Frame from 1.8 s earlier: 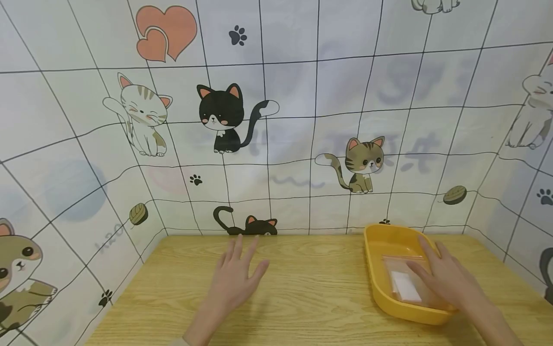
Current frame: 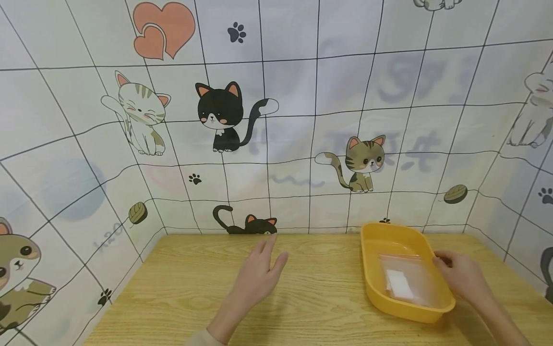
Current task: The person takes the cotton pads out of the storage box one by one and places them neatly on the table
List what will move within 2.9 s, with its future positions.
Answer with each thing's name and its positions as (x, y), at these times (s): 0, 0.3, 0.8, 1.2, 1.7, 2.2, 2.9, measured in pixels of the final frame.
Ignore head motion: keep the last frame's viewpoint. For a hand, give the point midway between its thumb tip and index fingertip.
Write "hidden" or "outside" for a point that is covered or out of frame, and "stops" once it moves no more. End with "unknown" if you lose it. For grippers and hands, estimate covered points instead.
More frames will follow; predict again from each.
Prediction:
yellow plastic storage box: (405, 271) (398, 269) (393, 268) (393, 268) (393, 268) (389, 267) (387, 266)
left hand: (285, 243) (287, 242) (299, 245) (312, 243) (323, 244) (333, 245) (355, 252)
right hand: (439, 254) (430, 252) (424, 251) (425, 250) (425, 250) (421, 250) (419, 250)

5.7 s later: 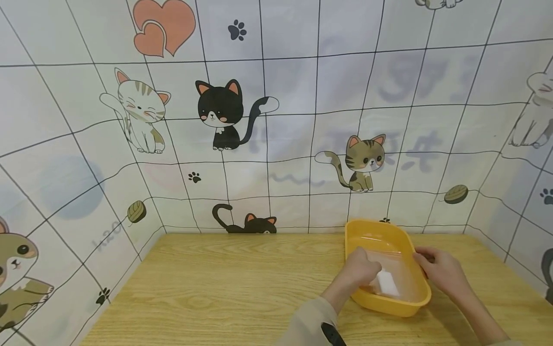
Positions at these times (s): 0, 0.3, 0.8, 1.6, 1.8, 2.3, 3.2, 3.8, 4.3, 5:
cotton pad in clear bag: hidden (390, 275) (393, 272) (393, 270) (393, 270) (390, 267) (378, 259) (371, 254) (361, 249) (351, 244)

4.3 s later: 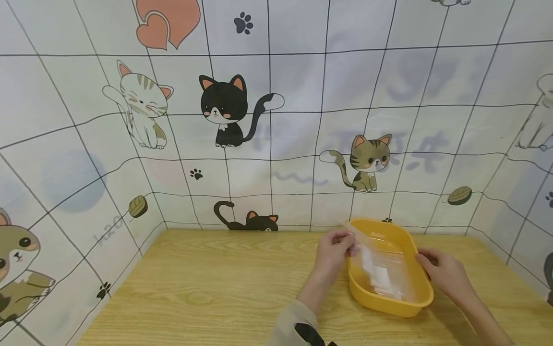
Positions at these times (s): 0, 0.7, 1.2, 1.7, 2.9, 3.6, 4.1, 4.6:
cotton pad in clear bag: (365, 255) (357, 250) (347, 244) (337, 241) (324, 255) (325, 258) stops
left hand: (359, 236) (349, 229) (338, 224) (329, 224) (318, 240) (310, 246) (308, 249) (307, 252)

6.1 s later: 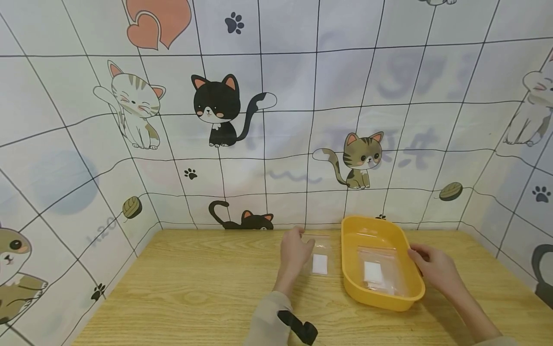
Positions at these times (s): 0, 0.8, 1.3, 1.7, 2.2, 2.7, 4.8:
left hand: (312, 235) (327, 228) (340, 230) (351, 234) (363, 242) (368, 246) unknown

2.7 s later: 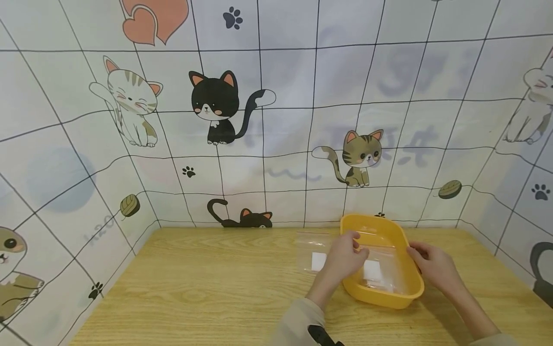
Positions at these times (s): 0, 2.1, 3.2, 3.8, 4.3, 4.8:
cotton pad in clear bag: (377, 267) hidden (384, 261) (386, 261) stops

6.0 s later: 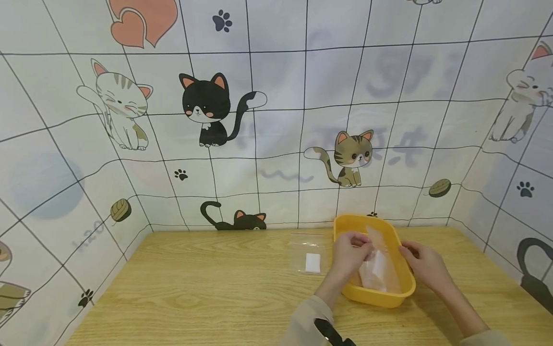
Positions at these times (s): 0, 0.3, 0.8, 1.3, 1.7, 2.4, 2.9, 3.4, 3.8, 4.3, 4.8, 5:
cotton pad in clear bag: (378, 257) (375, 253) (371, 249) (366, 245) (359, 244) (349, 241) (339, 240) (331, 239) (322, 237) (310, 234) (302, 233) (298, 234)
left hand: (376, 245) (374, 242) (372, 238) (367, 234) (360, 232) (348, 227) (338, 225) (327, 225) (318, 223) (309, 219) (301, 220) (298, 221)

